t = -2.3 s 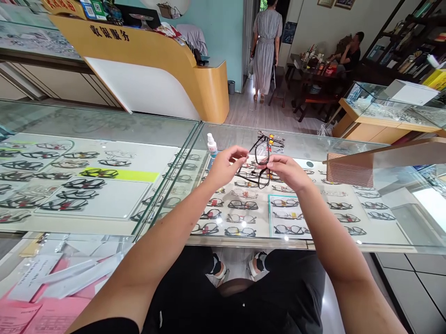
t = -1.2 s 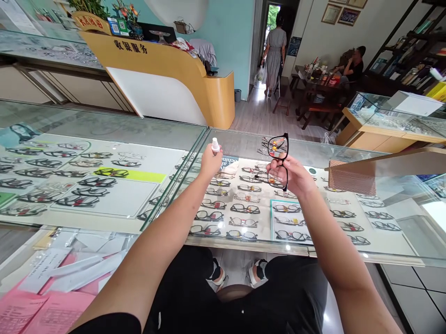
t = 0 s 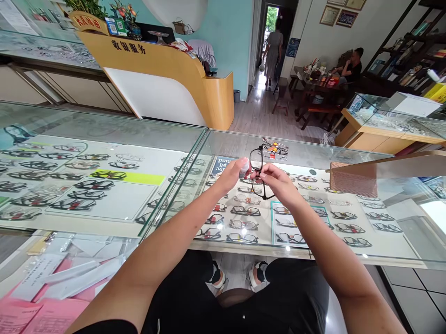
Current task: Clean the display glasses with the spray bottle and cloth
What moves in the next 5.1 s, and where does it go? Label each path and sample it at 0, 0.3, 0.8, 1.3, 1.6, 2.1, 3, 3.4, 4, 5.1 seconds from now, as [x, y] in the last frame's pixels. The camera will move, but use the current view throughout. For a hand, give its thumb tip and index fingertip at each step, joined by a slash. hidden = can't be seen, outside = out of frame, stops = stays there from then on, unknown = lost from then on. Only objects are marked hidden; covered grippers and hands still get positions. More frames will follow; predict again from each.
black-framed eyeglasses: [259, 173] [268, 166] [271, 162] [272, 163] [273, 164] [273, 163] [271, 163] [272, 163] [268, 167] [260, 173]
small white spray bottle: [245, 171] [248, 172] [247, 166] [212, 147] stops
beige cleaning cloth: [231, 170] [231, 170] [231, 170] [231, 170] [231, 170] [231, 170] [231, 171] [236, 161] [246, 154] [254, 162]
left hand: [250, 156]/[248, 173] [253, 159]/[251, 177] [249, 157]/[249, 171] [219, 153]/[215, 148] [218, 153]/[212, 148] [227, 153]/[229, 148] [234, 173]/[234, 171] [229, 154]/[226, 154] [236, 151]/[243, 149] [256, 162]/[249, 157]
right hand: [259, 173]/[262, 177] [268, 166]/[271, 170] [273, 162]/[275, 167] [272, 163]/[275, 167] [272, 163]/[275, 167] [273, 163]/[275, 167] [272, 164]/[274, 168] [272, 164]/[275, 168] [268, 167]/[271, 171] [258, 173]/[261, 177]

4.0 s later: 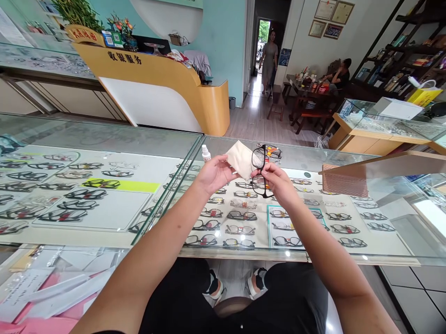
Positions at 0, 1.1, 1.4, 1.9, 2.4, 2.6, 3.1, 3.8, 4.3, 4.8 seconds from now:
black-framed eyeglasses: [261, 171] [253, 177] [251, 179] stops
beige cleaning cloth: [240, 159] [247, 167] [246, 169] [249, 167] [246, 165] [244, 166] stops
left hand: [230, 156]/[237, 154] [249, 166]/[243, 162] [249, 165]/[242, 165] [249, 165]/[248, 174] [249, 167]/[248, 169] [251, 169]/[250, 170] [246, 163]/[251, 169] [251, 175]/[248, 170] stops
right hand: [261, 171]/[264, 175] [251, 177]/[254, 181] [249, 179]/[252, 184] [249, 179]/[252, 184] [250, 178]/[250, 183] [249, 180]/[249, 184] [251, 178]/[252, 183] [251, 179]/[252, 185] stops

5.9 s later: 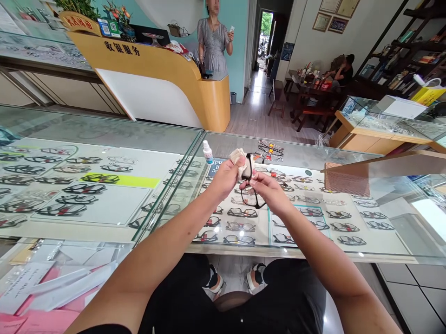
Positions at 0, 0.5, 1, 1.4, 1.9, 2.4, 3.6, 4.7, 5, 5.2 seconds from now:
black-framed eyeglasses: [249, 180] [251, 179] [261, 175] [247, 190] [256, 170] [256, 171] [274, 164] [269, 165] stops
beige cleaning cloth: [239, 161] [239, 160] [231, 172] [228, 195] [241, 175] [244, 175] [253, 180] [259, 178] stops
left hand: [248, 157]/[250, 170] [247, 153]/[252, 168] [237, 156]/[240, 171] [242, 189]/[233, 195] [254, 179]/[245, 186] [256, 175]/[252, 183] [256, 175]/[254, 186] [264, 171]/[262, 178] [266, 172]/[259, 183] [265, 172]/[261, 184]
right hand: [250, 179]/[254, 185] [252, 178]/[254, 184] [261, 182]/[258, 182] [254, 193]/[248, 197] [260, 172]/[259, 175] [261, 174]/[257, 175] [273, 164]/[276, 171] [270, 167]/[270, 173] [267, 169]/[267, 174] [265, 170]/[266, 175]

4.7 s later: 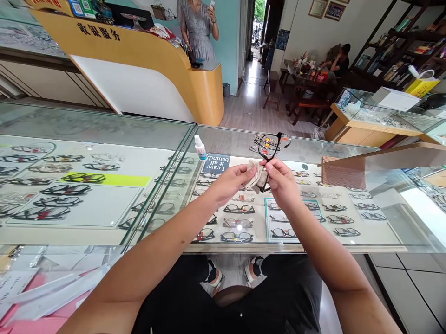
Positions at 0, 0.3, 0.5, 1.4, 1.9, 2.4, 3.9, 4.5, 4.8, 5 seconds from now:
left hand: [260, 168]/[258, 175] [263, 169]/[255, 181] [262, 168]/[257, 182] [266, 176]/[262, 175] [267, 183]/[263, 177] [263, 177]/[265, 173] [259, 171]/[259, 178] [260, 173]/[262, 177] [261, 172]/[262, 174] [254, 160]/[255, 173]

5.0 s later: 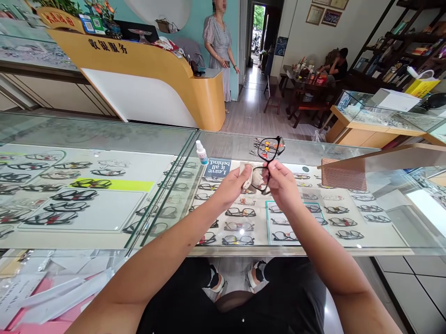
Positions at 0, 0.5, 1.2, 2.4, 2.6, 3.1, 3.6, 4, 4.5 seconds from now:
black-framed eyeglasses: [266, 164] [276, 161] [271, 179] [251, 155] [251, 155] [251, 156] [255, 154] stops
beige cleaning cloth: [246, 175] [226, 163] [229, 172] stops
left hand: [252, 164]/[255, 176] [231, 162]/[227, 161] [260, 193]/[250, 154] [250, 167]/[224, 144] [250, 168]/[224, 145] [250, 170]/[222, 145] [249, 167]/[229, 143] stops
right hand: [269, 164]/[267, 170] [282, 158]/[278, 166] [273, 173]/[273, 183] [260, 171]/[273, 151] [260, 170]/[272, 151] [260, 171]/[271, 151] [264, 169]/[280, 146] stops

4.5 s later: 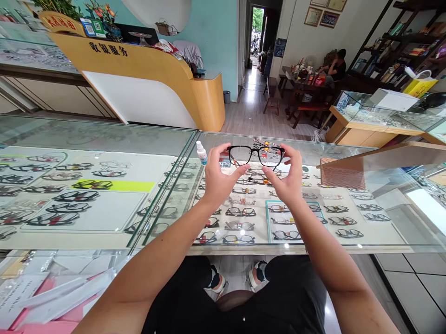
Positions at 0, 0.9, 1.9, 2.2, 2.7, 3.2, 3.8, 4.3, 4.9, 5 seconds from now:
right hand: [263, 168]/[279, 145] [263, 167]/[279, 145] [261, 168]/[272, 146] [262, 168]/[273, 148] [262, 166]/[275, 146] [261, 167]/[275, 145] [262, 166]/[274, 145] [274, 160]/[274, 145] [283, 157]/[268, 150] [283, 156]/[267, 151]

